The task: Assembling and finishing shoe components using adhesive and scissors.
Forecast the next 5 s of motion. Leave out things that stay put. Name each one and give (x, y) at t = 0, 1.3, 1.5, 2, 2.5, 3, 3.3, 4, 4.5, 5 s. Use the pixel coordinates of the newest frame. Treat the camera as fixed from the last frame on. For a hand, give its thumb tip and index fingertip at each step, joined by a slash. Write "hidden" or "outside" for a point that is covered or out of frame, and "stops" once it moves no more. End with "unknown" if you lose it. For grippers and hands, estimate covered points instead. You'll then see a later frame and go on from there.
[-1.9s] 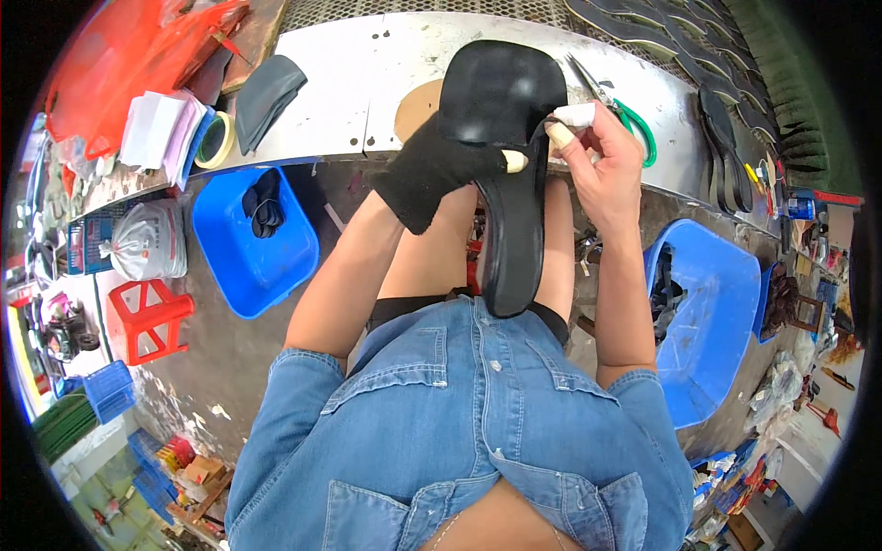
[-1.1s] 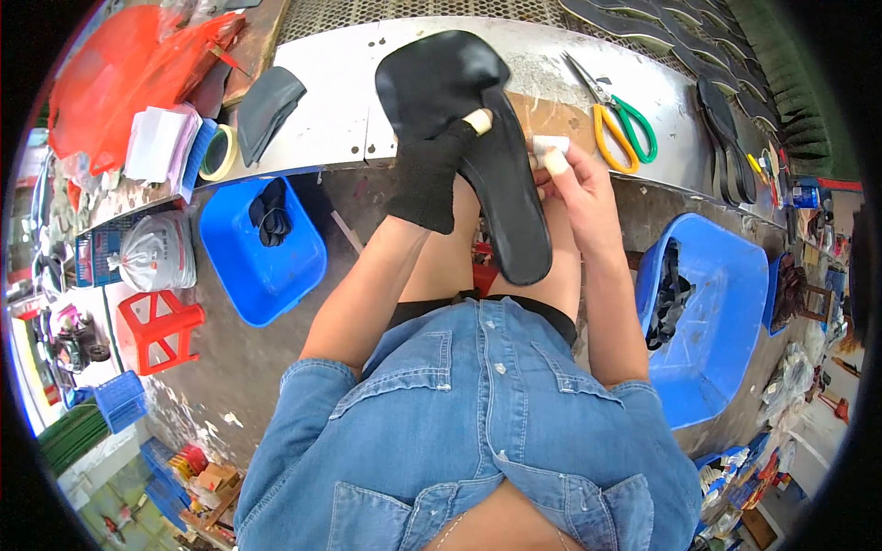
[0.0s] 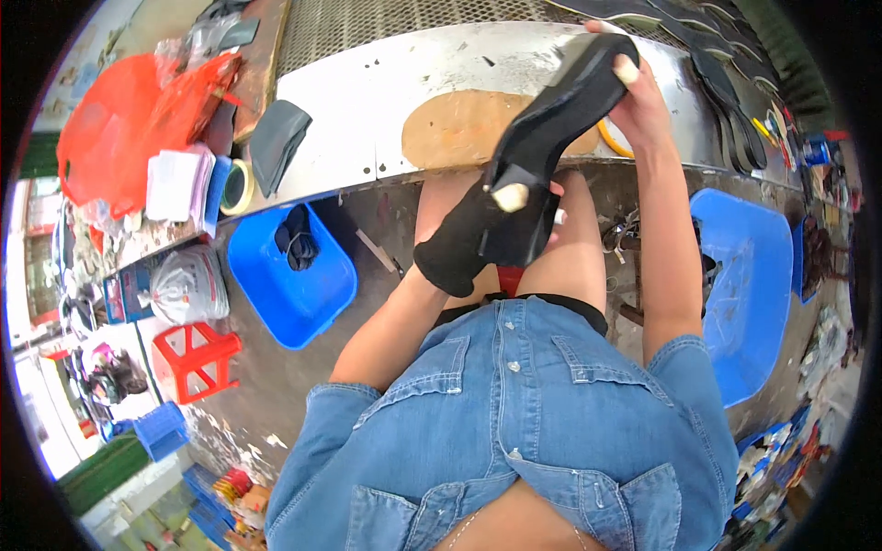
black leather-covered shoe insole: (549, 138) (527, 120) (507, 171) (486, 163) (489, 175) (448, 168) (449, 169) (459, 177) (439, 176) (455, 176)
left hand: (520, 184)/(549, 163) (398, 129)/(473, 107) (506, 158)/(487, 103) (479, 149)/(489, 143) (505, 147)/(505, 133) (462, 150)/(481, 134) (461, 146)/(475, 125) (463, 136)/(496, 147) (409, 146)/(474, 156) (452, 122)/(502, 132)
right hand: (614, 59)/(585, 29) (563, 142)/(556, 130) (493, 136)/(478, 124) (585, 119)/(572, 101) (530, 120)/(530, 104) (477, 180)/(464, 152) (475, 178)/(464, 153) (472, 160)/(465, 145) (472, 149)/(467, 137) (472, 155)/(461, 133)

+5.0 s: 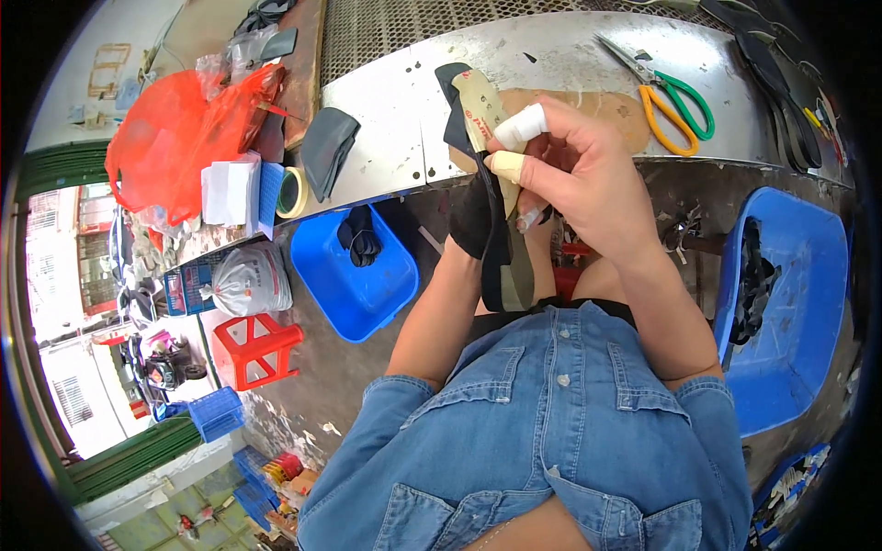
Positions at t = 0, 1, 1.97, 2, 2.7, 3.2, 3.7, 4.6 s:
black leather-covered shoe insole: (493, 186) (506, 166) (513, 156) (516, 159) (512, 164) (449, 192) (475, 174) (496, 160)
scissors with yellow and green handles: (659, 91) (659, 91) (659, 91) (659, 91) (659, 91) (650, 84) (638, 168) (638, 145)
left hand: (486, 129)/(540, 136) (514, 127)/(508, 118) (520, 119)/(499, 104) (522, 120)/(502, 105) (509, 112)/(515, 115) (449, 145)/(500, 138) (455, 106)/(493, 123) (486, 105)/(490, 118)
right hand: (507, 164)/(495, 142) (551, 126)/(545, 111) (561, 123)/(565, 109) (563, 124)/(566, 110) (565, 160)/(571, 144) (679, 116)/(679, 93) (646, 194)/(657, 137) (653, 174)/(675, 139)

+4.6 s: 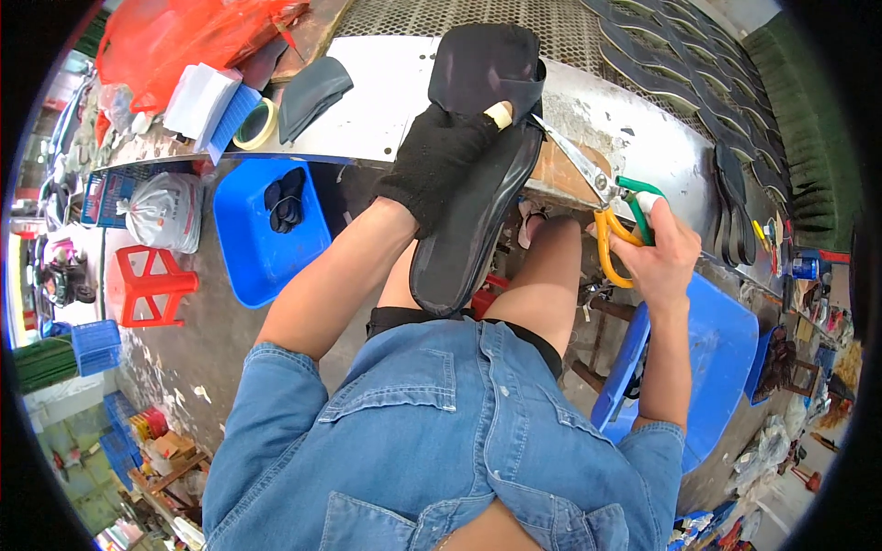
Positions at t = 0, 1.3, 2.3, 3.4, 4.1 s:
black leather-covered shoe insole: (485, 163) (507, 158) (469, 113) (467, 133) (463, 171)
scissors with yellow and green handles: (606, 197) (654, 182) stops
left hand: (504, 113)/(492, 128) (506, 107)/(510, 99) (460, 96)/(469, 90) (443, 88)/(461, 85) (490, 133)/(532, 172)
right hand: (610, 224)/(640, 202) (571, 146)/(573, 139) (466, 168)/(489, 159) (520, 115)/(521, 132) (545, 130)/(534, 125)

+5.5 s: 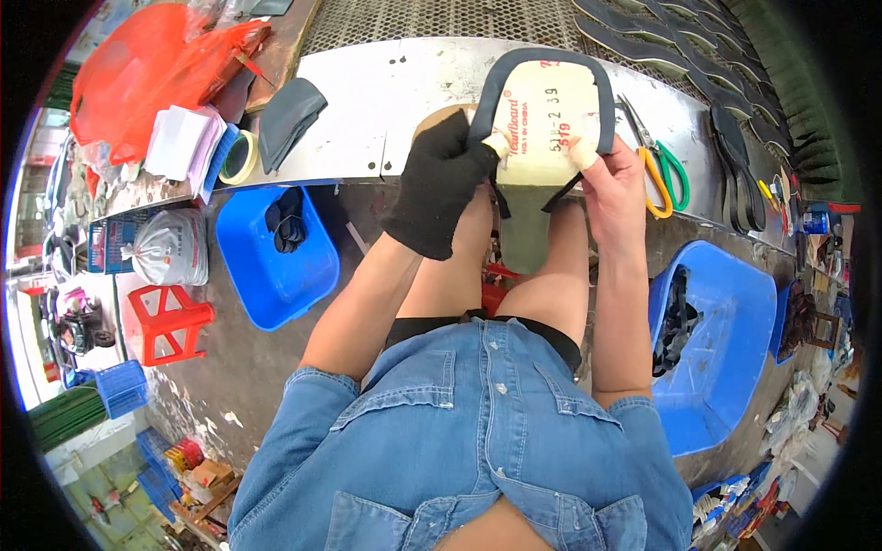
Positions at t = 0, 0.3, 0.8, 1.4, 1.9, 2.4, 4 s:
black leather-covered shoe insole: (537, 154) (530, 153) (539, 158) (546, 138) (564, 135) (756, 157) (583, 96)
left hand: (499, 139)/(502, 130) (498, 147)/(502, 133) (499, 156)/(503, 133) (525, 146)/(535, 137) (550, 150)/(555, 141) (483, 154)/(497, 142) (597, 138)/(593, 119)
right hand: (569, 153)/(565, 125) (562, 164)/(559, 139) (572, 160)/(577, 143) (566, 227)/(589, 173) (588, 227)/(632, 184) (758, 193)/(780, 191) (608, 210)/(680, 165)

